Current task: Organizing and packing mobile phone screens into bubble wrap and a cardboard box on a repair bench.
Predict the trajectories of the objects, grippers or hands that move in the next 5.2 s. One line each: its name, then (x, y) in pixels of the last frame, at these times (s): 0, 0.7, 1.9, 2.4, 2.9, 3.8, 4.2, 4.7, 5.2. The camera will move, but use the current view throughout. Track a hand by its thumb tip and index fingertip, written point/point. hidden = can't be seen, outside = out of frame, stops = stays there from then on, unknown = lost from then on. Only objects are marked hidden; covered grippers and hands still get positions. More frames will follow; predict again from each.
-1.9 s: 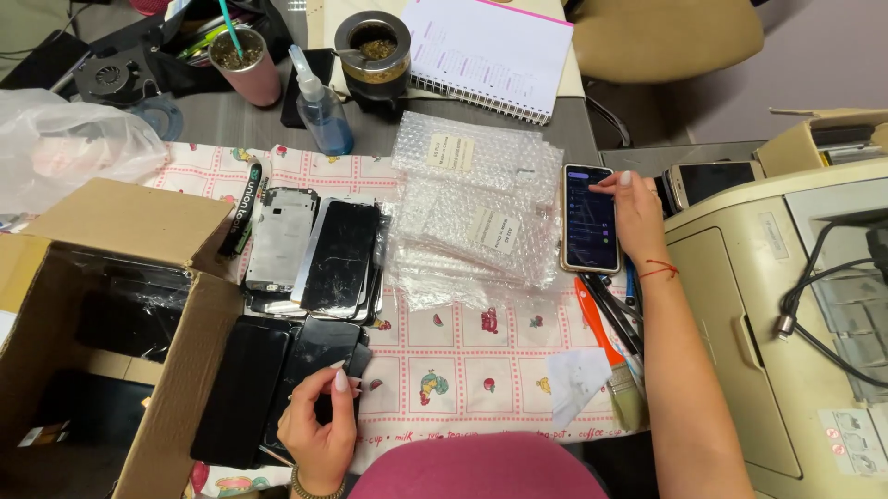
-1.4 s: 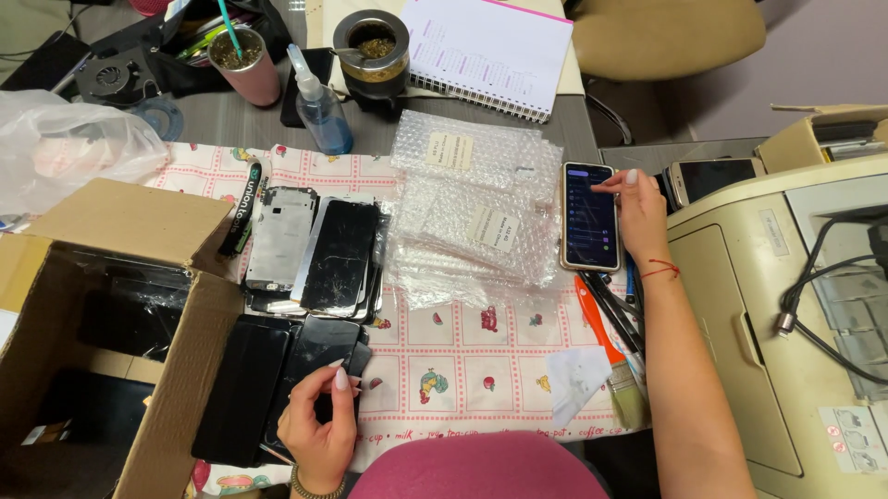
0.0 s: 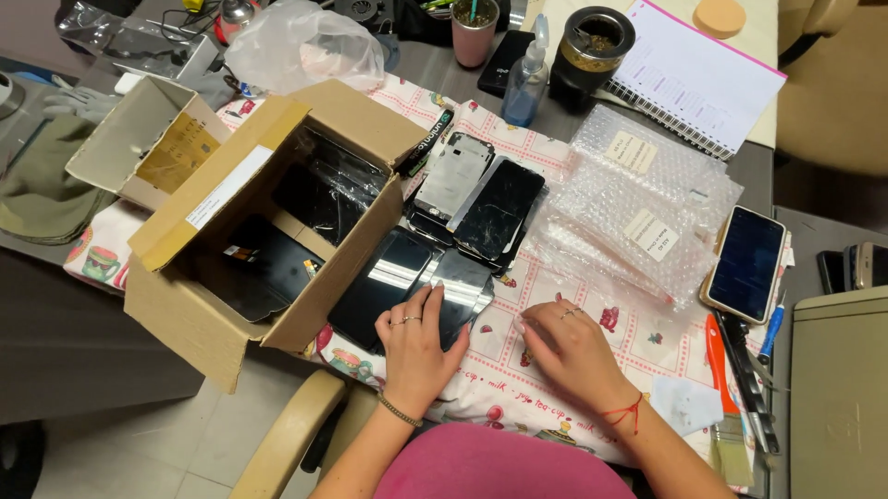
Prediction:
cracked black phone screen: (455, 298) (455, 298) (455, 298) (455, 298) (451, 311) (462, 312) (536, 316) (790, 301) (768, 309)
bubble wrap pouch with label: (627, 225) (627, 225) (616, 319) (597, 338) (385, 300) (374, 303) (440, 314) (589, 320) (595, 313)
left hand: (464, 325)/(441, 288) (452, 333)/(431, 293) (608, 374)/(620, 267) (591, 355)/(603, 287) (428, 299)/(359, 250) (417, 301)/(348, 254) (483, 323)/(409, 249) (588, 358)/(591, 271) (600, 346)/(594, 269)
right hand: (521, 329)/(521, 323) (577, 279)/(582, 272) (676, 359)/(675, 340) (631, 382)/(614, 347) (477, 288)/(511, 296) (476, 306)/(487, 307) (558, 318)/(564, 315) (805, 334)/(871, 314) (778, 344)/(783, 378)

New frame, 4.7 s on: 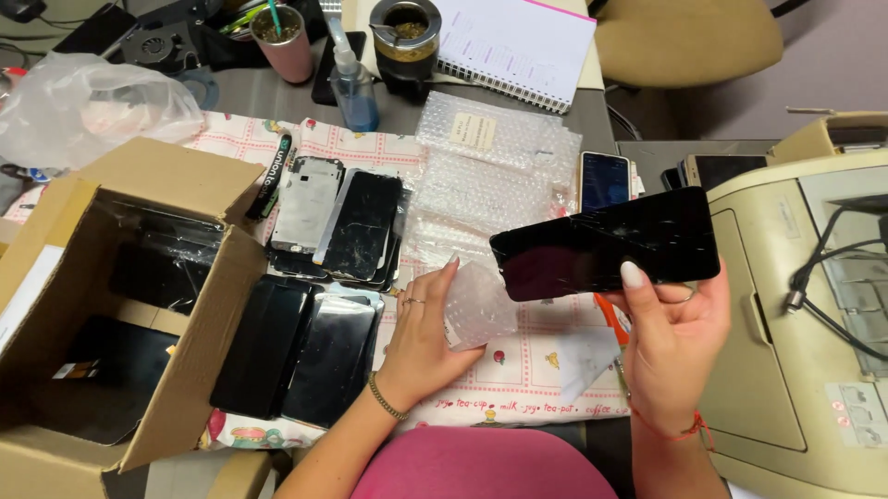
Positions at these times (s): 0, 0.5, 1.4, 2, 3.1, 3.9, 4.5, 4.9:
cracked black phone screen: (606, 245) (602, 254) (576, 316) (507, 333) (446, 322) (441, 339) (442, 334) (435, 333)
bubble wrap pouch with label: (476, 305) (483, 296) (485, 314) (484, 331) (443, 328) (441, 342) (444, 337) (439, 335)
left hand: (481, 344)/(454, 263) (491, 328)/(459, 259) (493, 344)/(471, 273) (501, 357)/(468, 287) (480, 345)/(413, 276) (488, 369)/(447, 321) (484, 358)/(456, 316) (484, 358)/(419, 300)
right hand: (631, 269)/(675, 233) (620, 282)/(633, 310) (546, 294)/(531, 275) (487, 322)/(470, 284) (639, 217)/(612, 233) (641, 176)/(619, 189) (632, 174)/(611, 187) (633, 175)/(610, 187)

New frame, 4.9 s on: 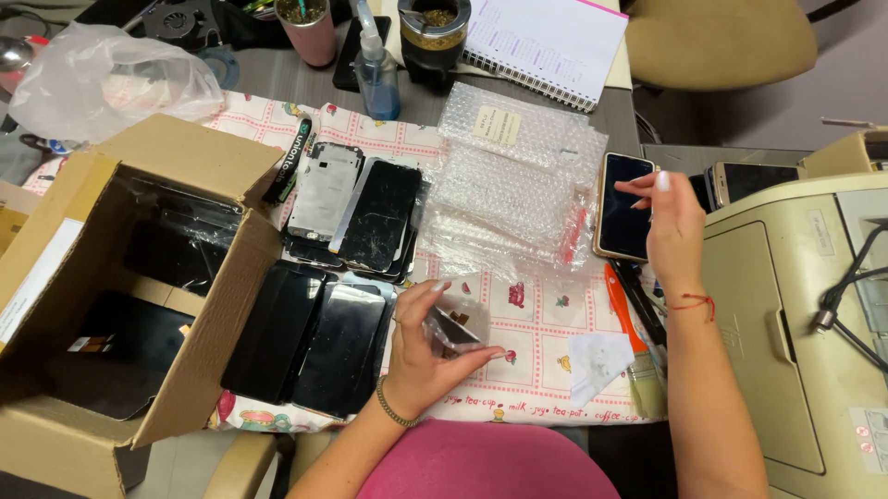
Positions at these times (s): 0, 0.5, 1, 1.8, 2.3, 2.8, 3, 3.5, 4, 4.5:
cracked black phone screen: (452, 327) (466, 323) (446, 337) (124, 290) (178, 282) (169, 279) (173, 287) (177, 291) (167, 290) (173, 295)
bubble wrap pouch with label: (454, 328) (466, 323) (446, 337) (124, 290) (179, 285) (170, 282) (174, 289) (178, 294) (168, 292) (175, 297)
stack of plastic-wrapped phone screens: (180, 240) (180, 240) (180, 240) (180, 240) (171, 216) (203, 258) (197, 258) (174, 249) (144, 212) (174, 202)
left hand: (498, 355)/(436, 292) (465, 337)/(455, 308) (424, 364)/(423, 358) (131, 252)/(170, 246) (138, 250)/(144, 272) (135, 231)/(149, 260) (161, 252)/(163, 266) (167, 264)/(172, 271) (164, 261)/(167, 267) (166, 258)/(166, 265)
right hand: (664, 177)/(637, 187) (486, 329)/(478, 311) (480, 324)/(475, 324) (148, 233)/(149, 229) (167, 243)/(195, 245) (117, 224)/(153, 246) (110, 224)/(148, 249) (83, 203)/(183, 223) (66, 246)/(199, 253) (86, 246)/(202, 227)

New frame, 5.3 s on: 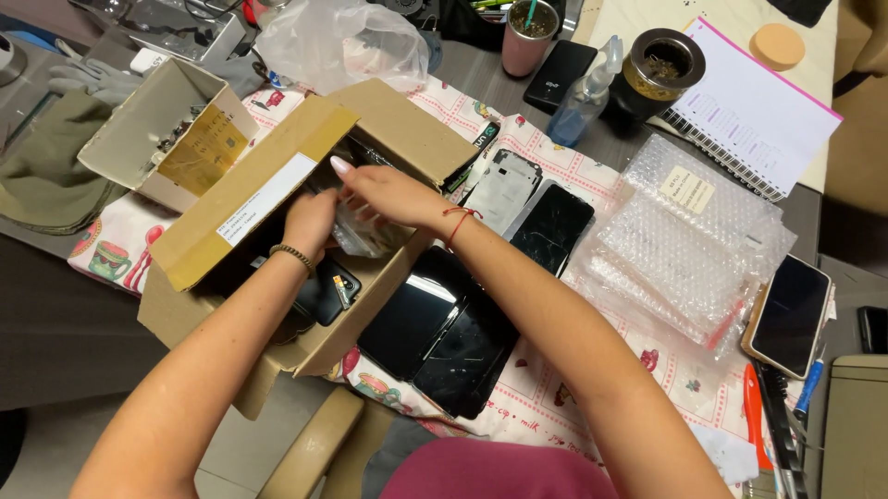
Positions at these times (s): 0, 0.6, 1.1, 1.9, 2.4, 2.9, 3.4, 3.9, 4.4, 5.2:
smartphone in a cream case: (791, 315) (791, 315) (785, 307) (789, 307) (793, 308) (859, 320) stops
cracked black phone screen: (358, 227) (406, 179) (419, 179) stops
bubble wrap pouch with label: (358, 230) (406, 179) (419, 179) stops
black phone screen: (466, 352) (466, 352) (466, 352) (466, 352) (475, 347) (480, 346) (506, 350) (613, 392) (608, 390) (641, 391)
bubble wrap pouch with label: (701, 197) (701, 197) (701, 197) (701, 197) (701, 197) (701, 197) (701, 197) (701, 197) (689, 196) (629, 232)
stack of plastic-wrapped phone screens: (382, 159) (413, 170) (420, 168) stops
left hand: (352, 194)/(340, 203) (417, 164)/(376, 147) (381, 159)/(358, 166) (554, 359)/(552, 330) (502, 361)/(480, 300) (501, 358)/(480, 296) (532, 369)/(505, 296) (633, 420)/(635, 342) (620, 421)/(659, 373) (665, 362)/(624, 245)
right hand: (333, 164)/(337, 195) (709, 281)/(692, 270) (752, 289)/(821, 309) (751, 290)/(818, 309) (750, 288)/(817, 305) outside (850, 310)/(799, 308) outside/(847, 294) (756, 227)/(762, 263) (697, 308)/(692, 296)

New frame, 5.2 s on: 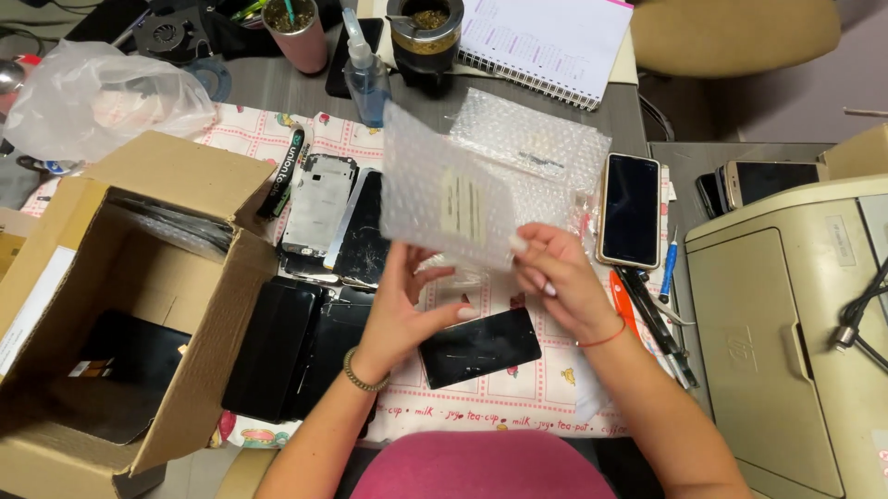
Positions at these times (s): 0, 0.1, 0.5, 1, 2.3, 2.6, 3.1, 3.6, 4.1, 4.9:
black phone screen: (480, 347) (480, 347) (483, 347) (484, 342) (612, 338) (617, 336) (561, 349) (501, 341) (482, 348) (468, 360)
bubble wrap pouch with label: (447, 194) (428, 249) (394, 301) (407, 314) (448, 334) (468, 334) (469, 342) (476, 341) (479, 350) (467, 360)
left hand: (480, 317)/(421, 215) (455, 330)/(388, 210) (460, 360)/(386, 241) (438, 341)/(383, 268) (459, 359)/(433, 289) (482, 370)/(459, 294) (493, 382)/(479, 301) (502, 381)/(482, 301) (499, 392)/(463, 303) (484, 404)/(454, 312)
right hand: (514, 248)/(511, 237) (492, 288)/(484, 283) (519, 325)/(517, 303) (526, 371)/(523, 310) (708, 309)/(665, 297) (730, 328)/(681, 303) (644, 321)/(601, 305) (570, 326)/(531, 310) (585, 324)/(574, 326) (599, 236)/(619, 197)

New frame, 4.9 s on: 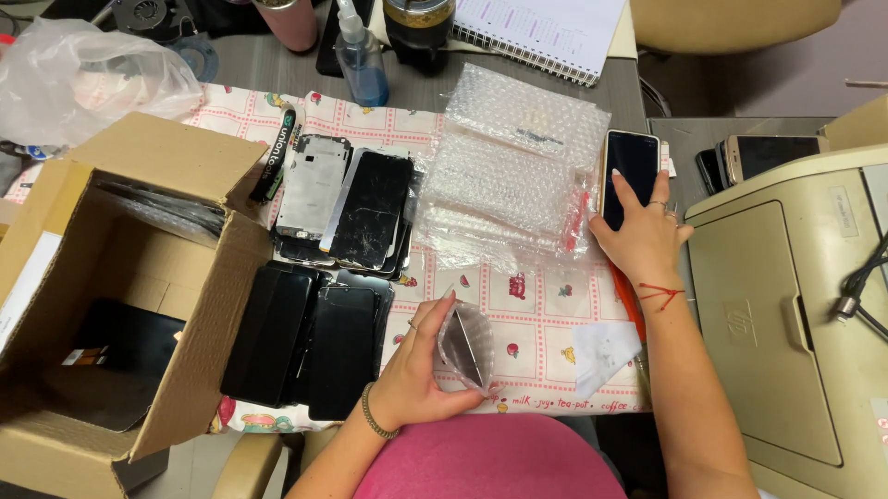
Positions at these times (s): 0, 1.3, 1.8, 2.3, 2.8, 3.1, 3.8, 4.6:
black phone screen: (465, 347) (484, 350) (486, 343) (471, 329) (480, 335) (490, 320) (479, 299) (155, 270)
bubble wrap pouch with label: (463, 347) (482, 350) (484, 344) (471, 331) (480, 335) (490, 320) (479, 296) (155, 270)
left hand: (482, 390)/(450, 299) (500, 395)/(473, 301) (500, 386)/(475, 297) (507, 365)/(441, 286) (497, 353)/(447, 296) (474, 312)/(469, 302) (509, 341)/(433, 277) (183, 301)/(96, 235)

